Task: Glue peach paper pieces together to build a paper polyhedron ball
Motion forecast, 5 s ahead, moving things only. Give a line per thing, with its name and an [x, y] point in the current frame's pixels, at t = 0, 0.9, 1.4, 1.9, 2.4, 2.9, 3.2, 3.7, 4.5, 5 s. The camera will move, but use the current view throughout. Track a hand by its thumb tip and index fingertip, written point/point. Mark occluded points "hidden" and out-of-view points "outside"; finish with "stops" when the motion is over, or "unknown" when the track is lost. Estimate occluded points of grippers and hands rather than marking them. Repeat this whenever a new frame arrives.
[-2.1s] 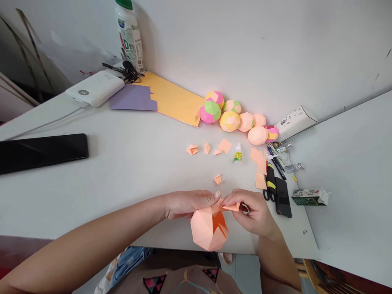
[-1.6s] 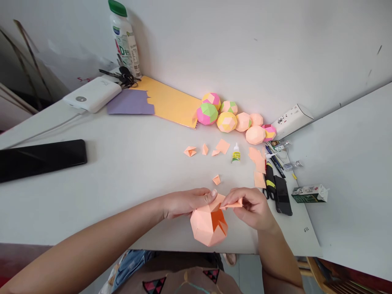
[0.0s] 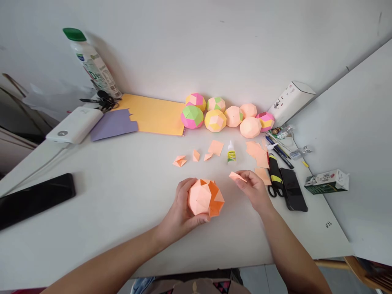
unfinished peach paper ball: [205, 198] [206, 201] [207, 206] [205, 217] [206, 220] [207, 219] [209, 207] [211, 207] [210, 204] [207, 199]
folded peach paper piece: [237, 177] [228, 174] stops
left hand: [209, 215]/[198, 180] [212, 225]/[201, 181] [216, 236]/[204, 188] [202, 214]/[213, 198] [203, 224]/[216, 204] [208, 240]/[217, 201] [215, 236]/[208, 187] [214, 228]/[209, 188] [213, 228]/[205, 182] [208, 210]/[204, 179]
right hand: [236, 178]/[239, 182] [229, 197]/[226, 199] [218, 209]/[217, 213] [217, 214]/[219, 219] [215, 218]/[218, 221] [215, 220]/[221, 223] [219, 213]/[224, 218] [217, 214]/[224, 221] [218, 215]/[223, 220] [237, 183]/[235, 179]

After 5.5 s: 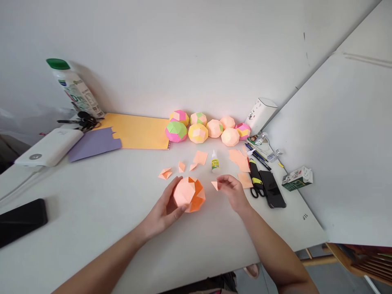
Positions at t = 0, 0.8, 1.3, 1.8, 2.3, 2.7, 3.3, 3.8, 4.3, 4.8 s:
unfinished peach paper ball: [189, 194] [175, 197] stops
small glue bottle with yellow label: [215, 161] [215, 161] [215, 161] [215, 161] [215, 161] [215, 161] [215, 161] [215, 161] [217, 157] [203, 184]
folded peach paper piece: [215, 185] [196, 228] [190, 219] [189, 220] [187, 219] [186, 218] [194, 224] [194, 226] [166, 189] [160, 182]
left hand: [186, 204]/[181, 177] [193, 225]/[194, 231] [184, 220]/[187, 221] [184, 223]/[185, 228] [180, 221]/[181, 229] [179, 221]/[181, 227] [185, 221]/[185, 224] [191, 222]/[182, 238] [162, 191]/[160, 209] [156, 182]/[156, 201]
right hand: [217, 184]/[216, 181] [201, 228]/[192, 224] [203, 228]/[198, 221] [201, 231]/[192, 223] [200, 230]/[189, 232] [198, 224]/[187, 218] [199, 224]/[195, 226] [201, 218]/[197, 223] [212, 160]/[216, 154] [198, 192]/[195, 179]

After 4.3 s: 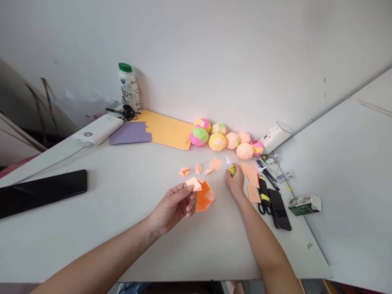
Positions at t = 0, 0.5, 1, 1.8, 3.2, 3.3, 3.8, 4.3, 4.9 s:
small glue bottle with yellow label: [231, 167] [223, 188] [227, 201] [222, 207] [222, 211] [221, 212] [246, 196] [227, 174] [229, 173]
folded peach paper piece: [194, 185] [187, 178] [191, 186] [195, 190] [195, 190] [195, 190] [196, 190] [196, 188] [197, 206]
left hand: [195, 185]/[188, 201] [186, 177]/[184, 193] [192, 183]/[181, 203] [197, 188]/[186, 207] [198, 189]/[186, 209] [198, 189]/[186, 209] [197, 189]/[184, 208] [197, 189]/[185, 207] [202, 210]/[199, 224]
right hand: [226, 169]/[230, 164] [222, 193]/[221, 182] [221, 208]/[226, 193] [214, 215]/[223, 201] [212, 221]/[220, 205] [212, 221]/[221, 205] [238, 196]/[247, 188] [226, 175]/[230, 178] [205, 226]/[198, 215]

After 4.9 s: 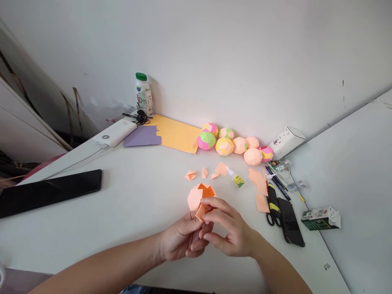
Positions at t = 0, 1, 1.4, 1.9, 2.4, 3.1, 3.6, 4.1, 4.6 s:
unfinished peach paper ball: [200, 198] [206, 201] [207, 202] [208, 205] [210, 208] stops
folded peach paper piece: [201, 212] [219, 193] [220, 192] [216, 195] [214, 200] [213, 204] [210, 207] stops
left hand: [206, 217]/[203, 232] [209, 210]/[201, 183] [206, 208]/[204, 182] [206, 212]/[205, 185] [199, 215]/[206, 187] [201, 216]/[207, 190] [201, 217]/[207, 192] [204, 219]/[208, 193] [205, 219]/[210, 195]
right hand: [208, 234]/[202, 222] [223, 188]/[228, 202] [222, 191]/[222, 199] [217, 191]/[218, 201] [216, 195]/[218, 207] [215, 197]/[218, 210] [212, 200]/[215, 215] [210, 203]/[217, 214] [209, 206]/[214, 215]

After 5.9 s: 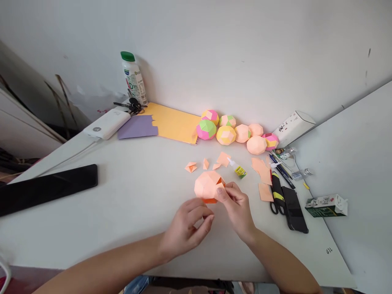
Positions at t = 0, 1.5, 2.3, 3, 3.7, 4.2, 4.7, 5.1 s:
unfinished peach paper ball: [209, 187] [213, 197] [213, 197] [213, 198] [213, 198] [213, 198] [214, 200] [210, 200]
small glue bottle with yellow label: [238, 169] [243, 169] [242, 205] [243, 208] [245, 206] [245, 203] [245, 167] [235, 169]
folded peach paper piece: [219, 190] [205, 207] [207, 210] [207, 211] [208, 211] [208, 210] [208, 213] [205, 210]
left hand: [212, 214]/[213, 215] [207, 203]/[212, 202] [209, 207]/[214, 204] [210, 208]/[212, 208] [210, 207]/[215, 208] [210, 208]/[215, 208] [210, 209]/[217, 209] [205, 207]/[215, 208]
right hand: [219, 188]/[223, 204] [245, 174]/[243, 167] [241, 217]/[241, 193] [232, 225]/[238, 198] [235, 222]/[239, 197] [236, 216]/[240, 194] [242, 169]/[251, 174] [229, 167]/[229, 168]

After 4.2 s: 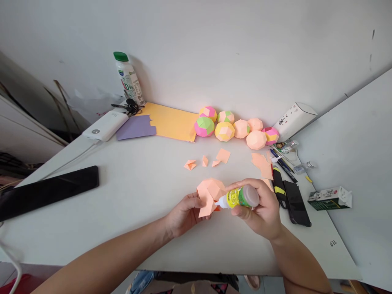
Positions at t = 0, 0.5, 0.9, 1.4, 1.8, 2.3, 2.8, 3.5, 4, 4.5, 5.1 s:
unfinished peach paper ball: [211, 194] [212, 197] [208, 197] [200, 188] [199, 186] [207, 189] [206, 185] stops
small glue bottle with yellow label: [239, 198] [243, 162] [233, 165] [243, 161] [243, 161] [243, 161] [243, 161] [243, 161] [244, 165] [231, 176] [232, 178]
folded peach paper piece: [206, 207] [206, 209] [203, 207] [196, 196] [202, 197] [208, 204] [205, 198] [203, 195] stops
folded peach paper piece: [205, 161] [205, 161] [205, 161] [205, 162] [228, 175] [222, 201] [218, 198] [216, 201] [217, 199] [218, 202] [218, 202]
left hand: [208, 204]/[213, 204] [208, 205]/[215, 205] [203, 204]/[213, 205] [196, 194]/[203, 194] [201, 194]/[210, 191] [209, 200]/[211, 205] [205, 194]/[214, 190] [203, 190]/[209, 184] stops
right hand: [231, 212]/[236, 189] [241, 165]/[250, 169] [227, 163]/[227, 164] [208, 160]/[200, 161] [225, 173]/[225, 180] [224, 196]/[224, 205] [221, 200]/[221, 206] [240, 156]/[246, 156] [248, 164]/[240, 159] [232, 185]/[226, 176] [230, 190]/[230, 175]

